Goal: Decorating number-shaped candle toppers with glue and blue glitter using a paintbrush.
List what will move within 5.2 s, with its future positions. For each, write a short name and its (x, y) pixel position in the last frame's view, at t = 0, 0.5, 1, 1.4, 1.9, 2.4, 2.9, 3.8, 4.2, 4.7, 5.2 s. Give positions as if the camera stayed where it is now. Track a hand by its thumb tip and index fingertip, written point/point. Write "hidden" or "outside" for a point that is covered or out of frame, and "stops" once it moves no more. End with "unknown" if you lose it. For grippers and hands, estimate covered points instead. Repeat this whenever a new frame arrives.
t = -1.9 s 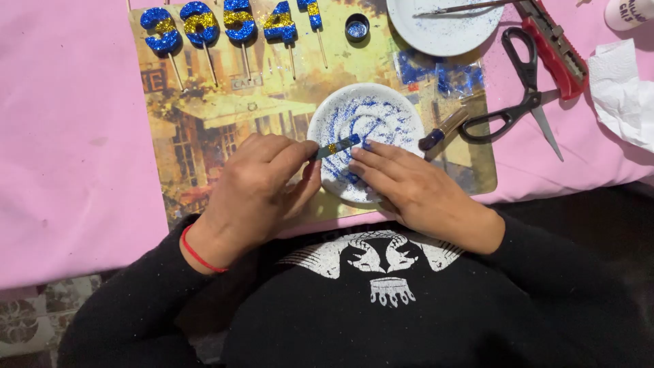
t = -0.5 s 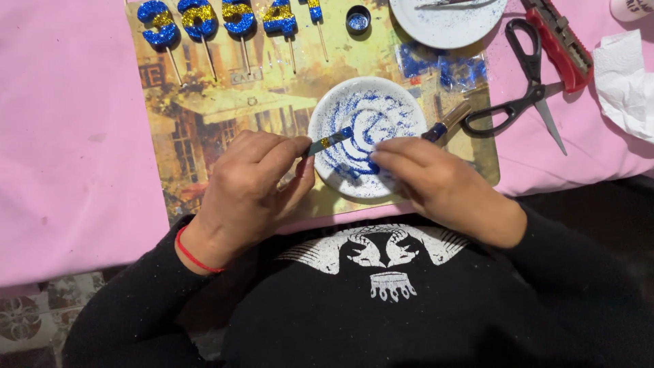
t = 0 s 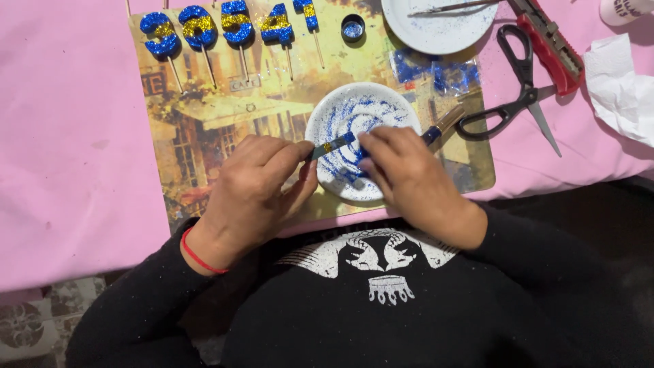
number 7 candle topper: (333, 145) (330, 142) (340, 152) (345, 154) (339, 149) (345, 159) (338, 149) (344, 149) (346, 147) (344, 140) (349, 145)
left hand: (309, 160)/(312, 152) (310, 159)/(311, 150) (331, 161)/(310, 170) (336, 161)/(315, 173) (326, 154)/(318, 161) (325, 146)/(316, 168) (323, 145)/(316, 154) (330, 150)/(317, 160) (334, 147)/(320, 158) (328, 156)/(326, 154) (328, 161)/(330, 148)
right hand: (360, 162)/(356, 141) (357, 177)/(356, 167) (374, 132)/(359, 144) (370, 139)/(358, 146) (388, 174)/(373, 149) (385, 181)/(371, 157) (369, 191)/(351, 165) (365, 142)/(356, 142) (370, 142)/(359, 140) (368, 189)/(350, 164) (369, 182)/(361, 172)

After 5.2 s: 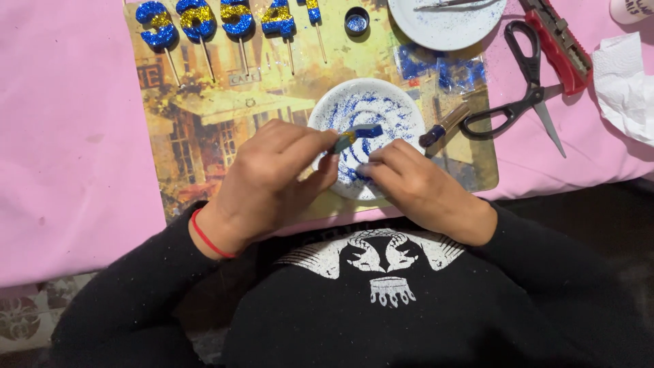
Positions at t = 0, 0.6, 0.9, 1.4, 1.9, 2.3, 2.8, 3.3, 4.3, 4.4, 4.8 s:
left hand: (332, 152)/(335, 138) (333, 156)/(337, 154) (335, 156)/(338, 156) (334, 151)/(340, 144) (336, 159)/(335, 149) (331, 151)/(325, 132) (331, 165)/(324, 157) (335, 166)/(331, 158) (345, 169)/(339, 166) (343, 168)/(338, 167) (334, 156)/(342, 154)
right hand: (372, 175)/(364, 164) (391, 134)/(377, 136) (377, 133)/(373, 129) (388, 144)/(381, 137) (398, 152)/(402, 152) (409, 167)/(415, 160) (369, 173)/(357, 147) (375, 190)/(377, 184) (384, 141)/(384, 140) (385, 145)/(389, 139) (397, 168)/(388, 160)

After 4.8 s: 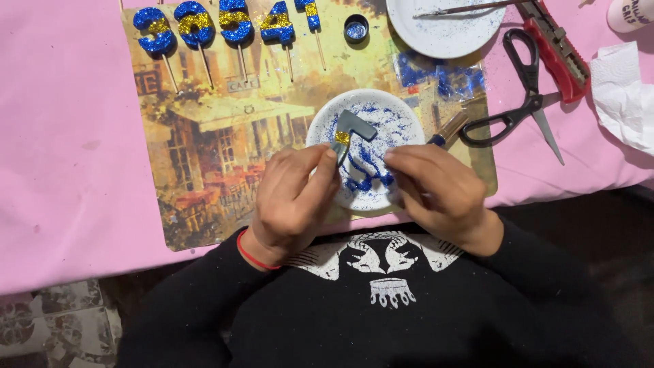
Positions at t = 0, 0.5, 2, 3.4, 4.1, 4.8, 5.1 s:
number 7 candle topper: (346, 133) (349, 142) (345, 140) (366, 170) (362, 165) (362, 150) (358, 141)
left hand: (331, 159)/(339, 156) (331, 168)/(329, 161) (331, 164)/(336, 162) (344, 186)/(344, 172) (344, 180)/(344, 160) (359, 177)/(364, 166) (310, 125)/(309, 126)
right hand: (393, 170)/(384, 161) (371, 184)/(359, 182) (401, 160)/(381, 146) (407, 145)/(394, 120) (401, 144)/(380, 119) (389, 171)/(377, 134) (419, 131)/(411, 113)

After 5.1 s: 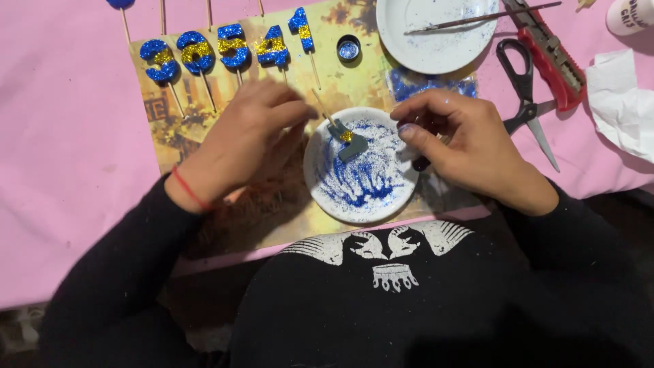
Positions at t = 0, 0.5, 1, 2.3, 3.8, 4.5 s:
number 7 candle topper: (348, 140) (348, 138) (344, 150) (343, 148) (337, 152) (336, 153)
left hand: (303, 127)/(302, 128) (331, 130)/(341, 121) (323, 166)/(325, 146) (332, 159)/(334, 157) (328, 158)/(322, 170) (329, 159)/(322, 170)
right hand: (402, 127)/(395, 111) (403, 128)/(392, 120) (382, 161)/(378, 154) (377, 198)/(367, 189) (392, 183)/(395, 151) (370, 216)/(372, 158)

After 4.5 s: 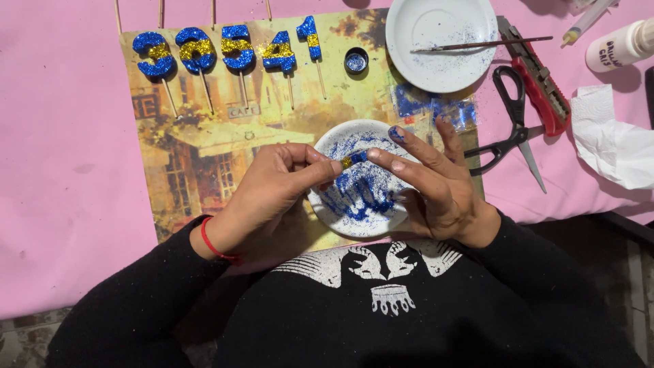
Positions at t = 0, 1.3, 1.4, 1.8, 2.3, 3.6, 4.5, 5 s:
number 7 candle topper: (352, 160) (362, 155) (364, 154) (367, 155) (366, 152) (361, 156) (357, 145) (345, 137)
thin brown paintbrush: (481, 45) (481, 45) (481, 45) (481, 45) (481, 45) (481, 45) (481, 45) (499, 49)
left hand: (342, 166)/(333, 177) (348, 168)/(345, 164) (349, 169)/(348, 158) (358, 172)/(360, 150) (360, 172)/(360, 152) (348, 163)/(348, 162) (343, 159)/(340, 155) (332, 149)/(332, 151)
right hand: (388, 228)/(394, 169) (431, 197)/(430, 157) (427, 196)/(428, 151) (426, 227)/(427, 157) (405, 245)/(396, 183) (397, 188)/(387, 182) (512, 48)/(517, 26) (511, 55)/(508, 47)

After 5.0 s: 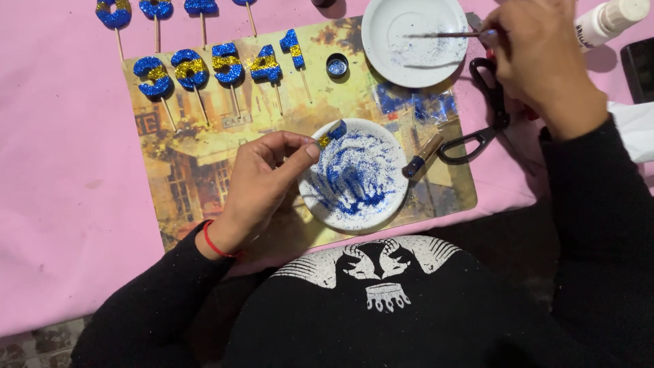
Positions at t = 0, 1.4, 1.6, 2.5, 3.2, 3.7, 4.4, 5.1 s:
number 7 candle topper: (329, 136) (338, 155) (339, 156) (335, 156) (352, 178) (354, 179) (356, 183) (343, 174)
thin brown paintbrush: (480, 34) (439, 102) (437, 98) (450, 114) (460, 120) (460, 121) (464, 117) (491, 105)
left hand: (316, 149)/(318, 150) (326, 167)/(326, 166) (326, 167)/(326, 166) (324, 172)/(319, 162) (332, 181)/(334, 184) (334, 183)/(338, 184) (342, 190)/(340, 190) (331, 178)/(328, 183)
right hand: (496, 39)/(493, 32) (481, 107)/(454, 109) (480, 101)/(454, 106) (518, 93)/(482, 104) (520, 99)/(497, 108) (526, 101)/(499, 108) (527, 99)/(503, 106) (515, 94)/(488, 107)

